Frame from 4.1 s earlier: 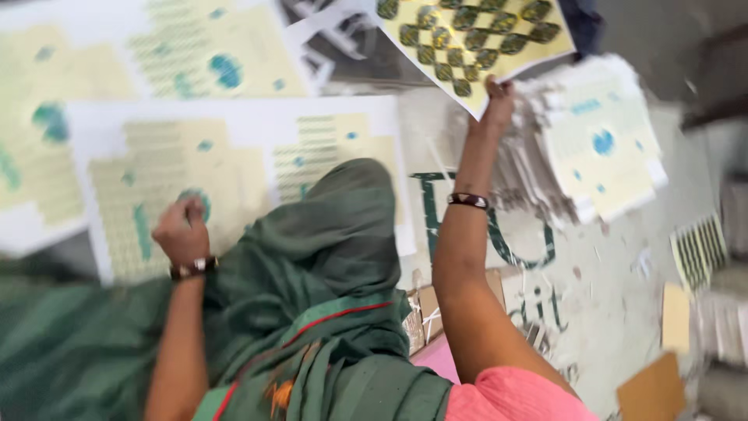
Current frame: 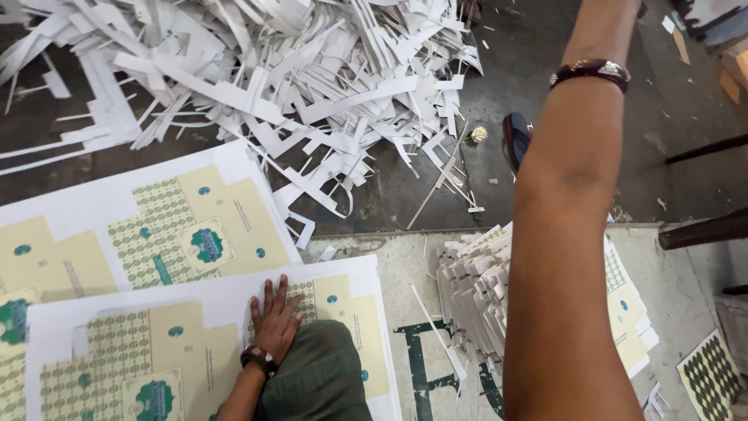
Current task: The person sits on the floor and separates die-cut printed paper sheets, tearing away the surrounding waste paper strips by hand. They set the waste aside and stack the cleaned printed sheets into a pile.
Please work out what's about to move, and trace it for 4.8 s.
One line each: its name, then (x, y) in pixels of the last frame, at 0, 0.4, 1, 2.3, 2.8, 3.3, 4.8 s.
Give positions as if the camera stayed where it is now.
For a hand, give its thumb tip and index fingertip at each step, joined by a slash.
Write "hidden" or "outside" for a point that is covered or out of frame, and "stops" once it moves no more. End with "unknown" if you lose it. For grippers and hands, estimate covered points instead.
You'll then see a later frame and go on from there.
stack of printed die-cut sheets: (210, 351) (210, 351) (208, 348) (208, 380) (182, 397) (179, 408) (167, 401)
left hand: (299, 313)/(302, 293) (300, 305)/(294, 284) (56, 321)/(63, 321) outside/(95, 383) outside/(120, 415) outside outside/(80, 417)

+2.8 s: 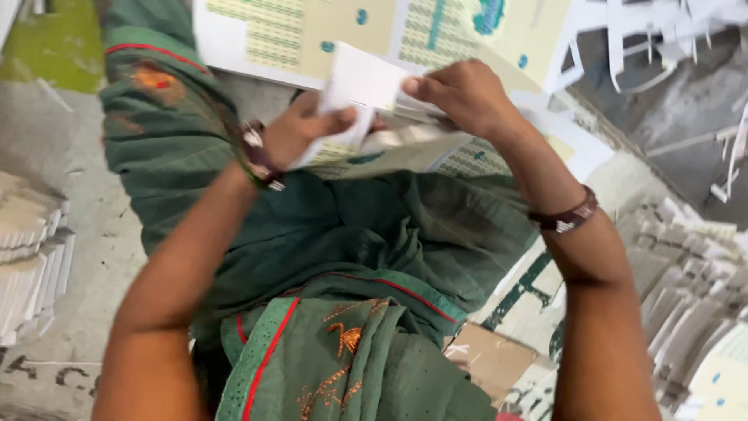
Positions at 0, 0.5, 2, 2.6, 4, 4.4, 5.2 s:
stack of printed die-cut sheets: (403, 138) (418, 146) (406, 133) (415, 138) (440, 121) (449, 127) (445, 117)
left hand: (354, 114)/(367, 113) (358, 109)/(347, 116) (350, 104)/(342, 89) (352, 129)/(362, 108) (360, 78)/(359, 90) (361, 77)/(357, 81) (376, 24)/(362, 65)
right hand: (409, 82)/(419, 93) (403, 105)/(414, 82) (394, 85)/(382, 50) (416, 95)/(381, 69) (375, 144)/(382, 113) (372, 144)/(375, 122) (361, 124)/(380, 106)

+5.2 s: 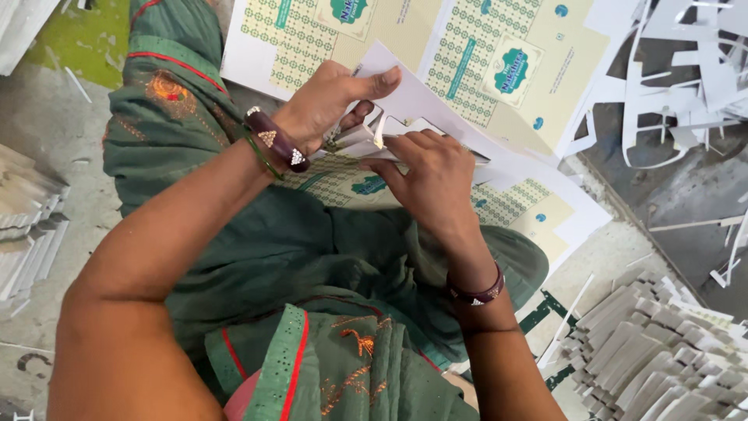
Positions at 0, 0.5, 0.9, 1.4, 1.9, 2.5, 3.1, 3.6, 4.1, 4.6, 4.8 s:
stack of printed die-cut sheets: (450, 170) (451, 189) (448, 197) (446, 209) (425, 165) (434, 199) (426, 180) (436, 198) (443, 238) (463, 223) (457, 216)
left hand: (394, 76)/(375, 109) (375, 99)/(378, 138) (375, 151)/(357, 152) (378, 134)/(371, 170) (321, 132)/(318, 120) (405, 165)/(393, 115) (364, 105)/(355, 93) (342, 141)/(345, 126) (267, 147)/(290, 134) (396, 189)/(375, 163) (394, 201)/(383, 180)
right hand: (366, 165)/(387, 150) (382, 205)/(397, 172) (368, 212)/(391, 185) (369, 229)/(380, 204) (371, 166)/(377, 128) (359, 145)/(360, 128) (452, 102)/(461, 109) (471, 153)/(496, 163) (396, 244)/(443, 247) (405, 223)/(451, 231) (402, 208)/(444, 217)

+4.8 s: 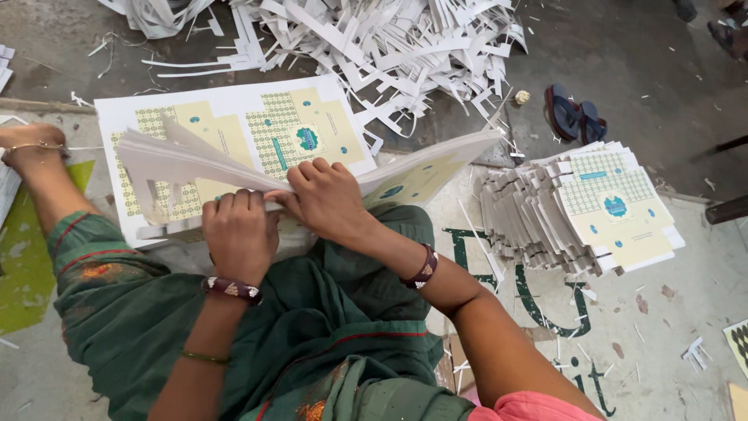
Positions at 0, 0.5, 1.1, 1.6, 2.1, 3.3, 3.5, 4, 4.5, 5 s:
stack of printed die-cut sheets: (310, 187) (306, 211) (275, 234) (281, 236) (310, 211) (321, 251) (329, 259) (342, 262) (346, 244) (321, 271)
left hand: (278, 214)/(260, 204) (294, 222)/(275, 210) (289, 241)/(275, 237) (288, 246)/(274, 251) (289, 223)/(270, 220) (308, 329)/(313, 291) (318, 347)/(329, 291) (327, 359)/(336, 303) (318, 315)/(333, 263) (299, 335)/(302, 302)
right hand: (272, 196)/(300, 188) (278, 201)/(298, 197) (281, 228)/(298, 234) (279, 211)/(285, 216) (296, 192)/(326, 191) (316, 282)/(304, 270) (342, 299)/(310, 298) (352, 324)/(312, 327) (346, 280)/(327, 244) (344, 265)/(374, 250)

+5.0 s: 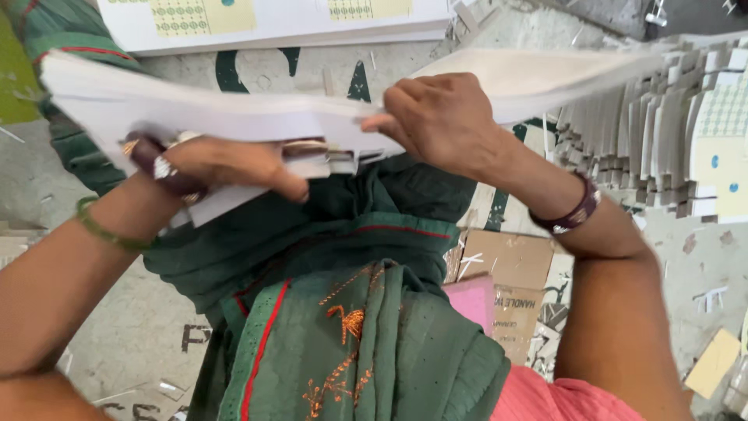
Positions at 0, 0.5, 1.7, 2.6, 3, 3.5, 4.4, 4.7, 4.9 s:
stack of printed die-cut sheets: (339, 123) (338, 88) (244, 133) (224, 35) outside (242, 5) (240, 40) (250, 46) (246, 49)
left hand: (303, 191)/(313, 153) (288, 160)/(319, 105) outside/(286, 13) (350, 136)/(350, 135) (313, 101)/(297, 80) (322, 107)/(302, 84) (328, 122)/(314, 100) (328, 114)/(319, 100) (326, 115)/(318, 98)
right hand: (369, 121)/(412, 111) (331, 100)/(397, 84) (336, 144)/(314, 121) (291, 43)/(288, 31) outside outside (304, 37)/(294, 35) (310, 47)/(305, 40) (299, 47)/(299, 41)

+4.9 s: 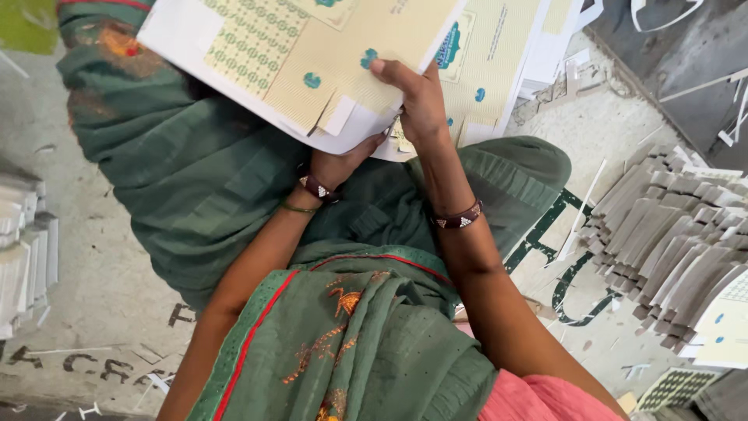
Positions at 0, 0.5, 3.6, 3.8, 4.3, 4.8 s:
stack of printed die-cut sheets: (316, 41) (289, 34) (377, 38) (358, 20) (405, 5) outside
left hand: (379, 140)/(375, 118) (348, 161)/(332, 151) outside (427, 43)/(418, 21) (241, 48)/(202, 20) (347, 16)/outside
right hand: (379, 66)/(376, 48) (355, 104)/(357, 72) (476, 32)/(430, 26) outside/(419, 5) (491, 44)/outside (545, 69)/(546, 24)

